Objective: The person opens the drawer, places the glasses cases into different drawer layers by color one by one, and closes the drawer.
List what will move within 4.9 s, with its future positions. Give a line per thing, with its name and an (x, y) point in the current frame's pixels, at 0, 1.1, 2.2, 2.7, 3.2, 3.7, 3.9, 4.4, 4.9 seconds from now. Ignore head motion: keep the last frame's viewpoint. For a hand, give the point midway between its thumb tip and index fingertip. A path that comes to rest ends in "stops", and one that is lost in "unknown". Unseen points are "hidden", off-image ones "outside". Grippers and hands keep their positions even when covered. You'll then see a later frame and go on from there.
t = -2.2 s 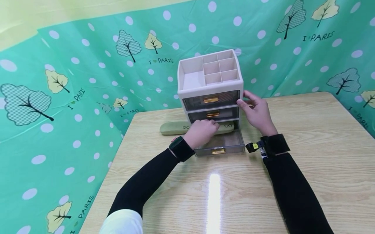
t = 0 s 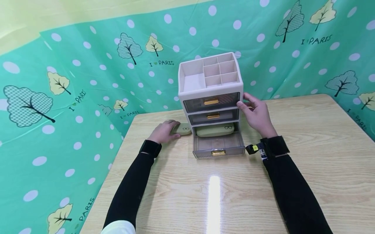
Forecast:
green glasses case: (176, 129) (171, 126) (177, 128) (190, 131) (209, 133) (219, 135) (221, 136) (220, 135) (218, 137)
left hand: (178, 130) (171, 128) (176, 131) (189, 135) (209, 136) (220, 137) (222, 138) (222, 138) (219, 140)

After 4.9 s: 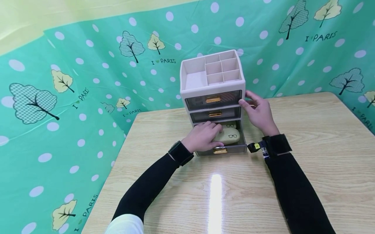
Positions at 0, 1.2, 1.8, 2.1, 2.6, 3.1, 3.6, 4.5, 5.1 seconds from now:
left hand: (221, 139) (218, 144) (219, 143) (222, 145) (221, 152) (222, 153) (223, 152) (223, 152) (220, 146)

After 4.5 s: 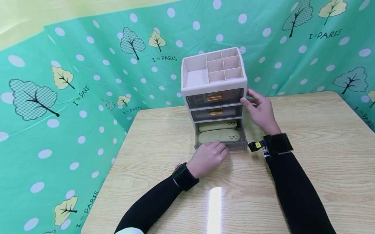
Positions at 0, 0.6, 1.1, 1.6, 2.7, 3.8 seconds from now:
green glasses case: (219, 136) (218, 133) (218, 131) (217, 128) (217, 124) hidden
translucent gray drawer with gold handle: (221, 142) (219, 140) (219, 138) (218, 134) (218, 130) (218, 124)
left hand: (223, 150) (221, 145) (221, 143) (221, 139) (220, 133) (220, 126)

